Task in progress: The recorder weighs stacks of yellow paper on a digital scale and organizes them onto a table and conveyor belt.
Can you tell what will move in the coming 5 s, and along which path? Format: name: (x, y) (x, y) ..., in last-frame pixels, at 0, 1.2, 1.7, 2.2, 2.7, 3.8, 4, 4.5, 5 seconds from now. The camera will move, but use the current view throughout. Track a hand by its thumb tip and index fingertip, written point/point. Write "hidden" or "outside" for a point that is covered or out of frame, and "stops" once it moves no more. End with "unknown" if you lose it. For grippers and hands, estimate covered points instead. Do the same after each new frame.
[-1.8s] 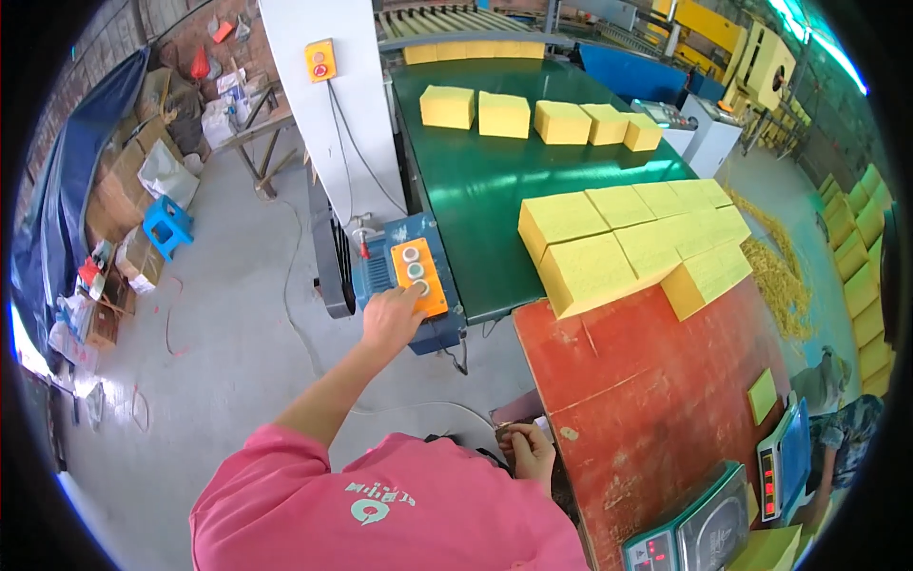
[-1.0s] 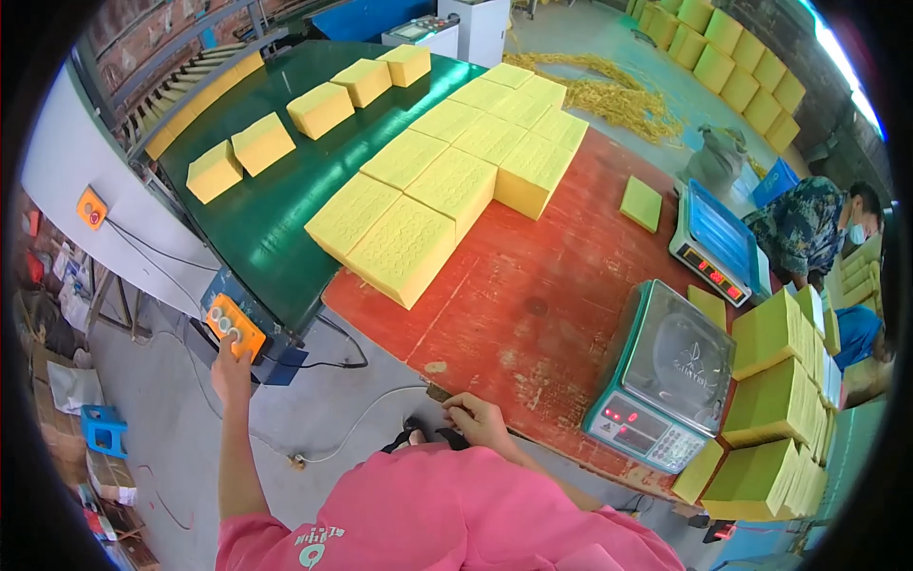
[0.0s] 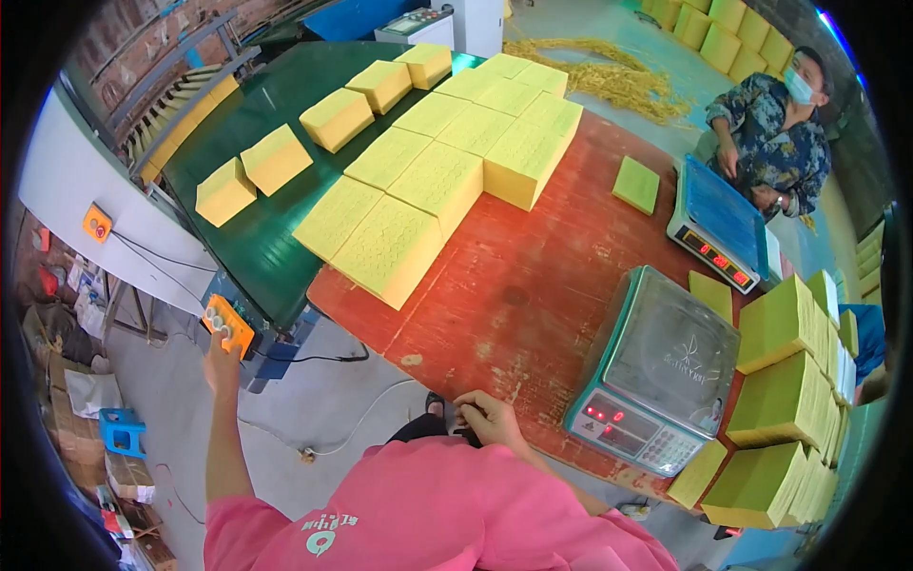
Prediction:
yellow paper stack: (388, 251) (388, 251) (414, 303) (486, 418) (692, 345) (704, 356) stops
yellow paper stack: (441, 187) (441, 187) (441, 187) (441, 187) (441, 187) (462, 307) (451, 344) (417, 390) (709, 291)
left hand: (237, 348)/(224, 336) (337, 256)/(339, 223) (420, 320)/(416, 267) (459, 423)/(450, 379) (660, 348)/(677, 346) (398, 303)/(393, 253) (402, 338)/(402, 321) (406, 417)/(423, 398) (731, 339)/(725, 303)
right hand: (464, 407)/(457, 404) (446, 342)/(439, 337) (425, 414)/(415, 405) (520, 485)/(508, 439) (700, 385)/(728, 342) (462, 279)/(474, 249) (462, 335)/(483, 304) (469, 421)/(487, 383) (775, 383)/(751, 353)

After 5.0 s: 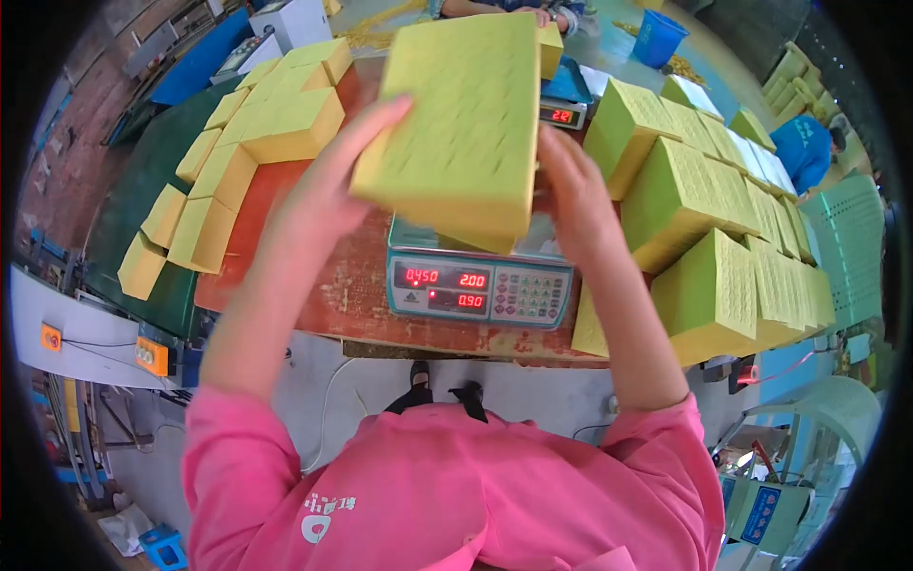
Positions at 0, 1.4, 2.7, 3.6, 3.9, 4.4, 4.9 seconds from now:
yellow paper stack: (482, 237) (491, 188) (485, 181) (453, 219) (450, 239) (467, 265) (434, 276)
yellow paper stack: (456, 121) (497, 109) (486, 121) (458, 134) (450, 158) (492, 172) (459, 175)
left hand: (381, 121)/(405, 107) (445, 96)/(476, 104) (318, 246)/(353, 245) (413, 155)/(432, 157) (393, 180)/(417, 183) (406, 188)/(419, 197) (425, 210)/(440, 214)
right hand: (537, 142)/(515, 142) (548, 114)/(527, 113) (592, 293)/(563, 288) (511, 171)/(512, 164) (499, 212)/(507, 202) (605, 297)/(614, 283) (564, 245)/(560, 244)

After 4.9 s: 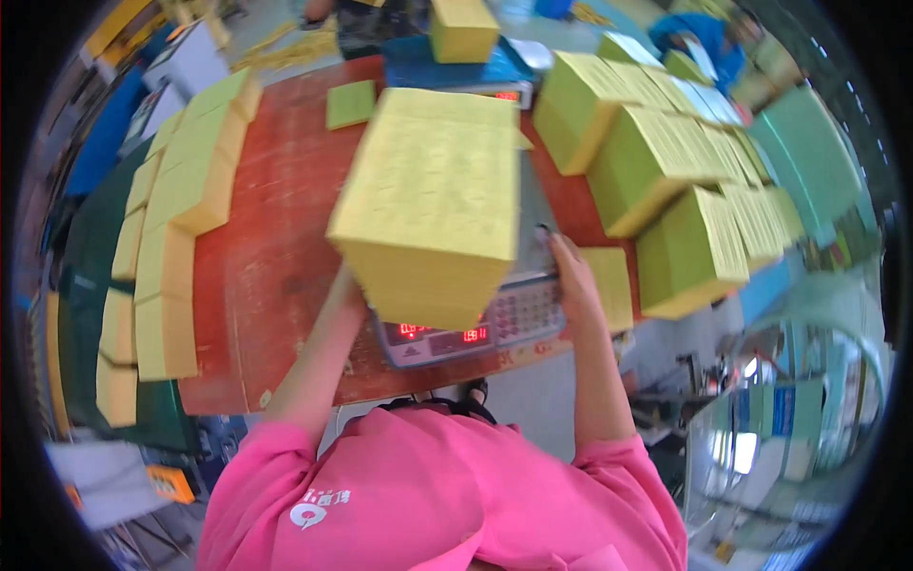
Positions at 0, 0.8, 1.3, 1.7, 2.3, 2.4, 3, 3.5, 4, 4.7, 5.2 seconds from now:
yellow paper stack: (428, 304) (416, 296) (419, 296) (419, 296) (419, 296) (419, 296) (427, 296) (435, 296) (556, 314) (623, 297) (619, 291)
yellow paper stack: (428, 193) (340, 237) (357, 242) (357, 242) (357, 242) (357, 242) (357, 242) (372, 240) (521, 253) (633, 228) (652, 242)
thin bundle of yellow sheets: (608, 288) (602, 287) (547, 244) (577, 331) (606, 231) (570, 159) (489, 136) stops
left hand: (398, 237)/(411, 236) (266, 291)/(280, 274) (238, 306)/(252, 285) (246, 332)/(264, 321) (278, 358)/(278, 339) (258, 341)/(270, 326) (211, 317)/(249, 297) (273, 184)/(317, 192) (457, 176)/(478, 195) (627, 214)/(629, 231) (650, 215)/(616, 204)
right hand: (554, 238)/(545, 235) (616, 307)/(633, 290) (566, 254)/(577, 234) (606, 347)/(618, 340) (636, 249)/(636, 247) (598, 181)/(598, 183) (536, 168)/(529, 169) (430, 322)/(441, 284) (534, 324)/(510, 315) (638, 299)/(625, 290) (639, 337)/(633, 321)

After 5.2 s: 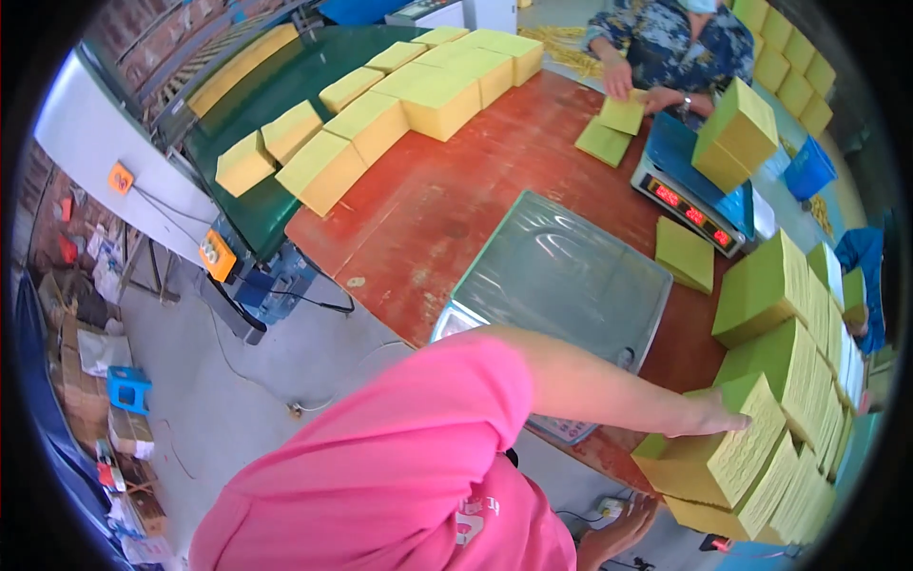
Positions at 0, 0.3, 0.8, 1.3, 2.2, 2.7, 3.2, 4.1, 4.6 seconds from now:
yellow paper stack: (671, 460) (677, 442) stops
yellow paper stack: (442, 104) (442, 104) (454, 104) (425, 201) (516, 252) (549, 295) stops
yellow paper stack: (484, 76) (484, 76) (484, 76) (484, 76) (484, 76) (484, 76) (491, 82) (363, 270) (353, 301)
left hand: (746, 419)/(731, 390) (514, 189)/(527, 190) (465, 115)/(449, 87) (403, 245)/(414, 186) (444, 237)/(504, 252) (487, 142)/(484, 142) (517, 85)/(505, 61) (334, 305)/(327, 260) (329, 330)/(338, 305)
right hand: (646, 507)/(654, 492) (546, 419)/(540, 408) (386, 266)/(390, 255) (380, 324)/(377, 317) (461, 326)/(497, 267) (487, 308)/(524, 250) (397, 218)/(412, 204) (389, 258)/(403, 247) (367, 322)/(393, 313)

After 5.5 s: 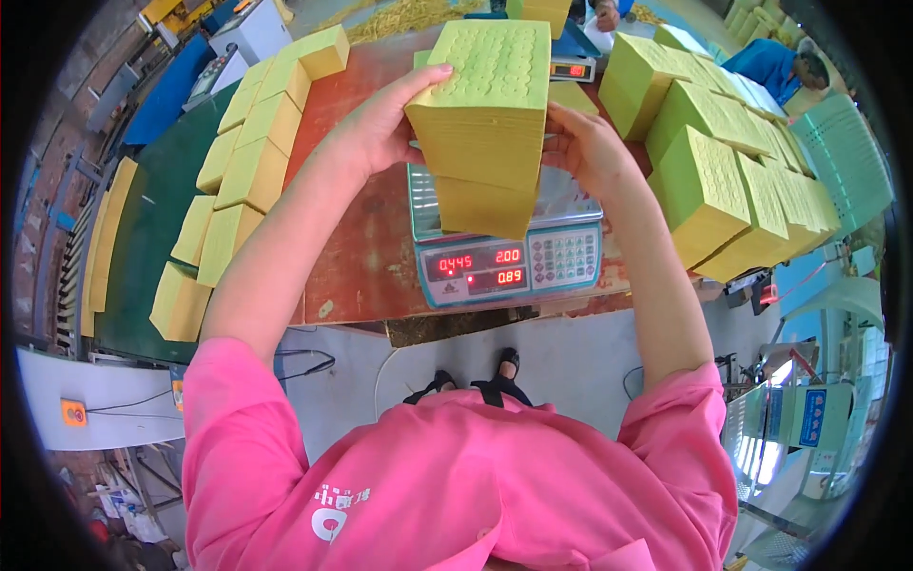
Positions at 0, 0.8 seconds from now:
left hand: (451, 68)/(460, 88) (419, 91)/(436, 99)
right hand: (551, 103)/(531, 111) (575, 129)/(558, 123)

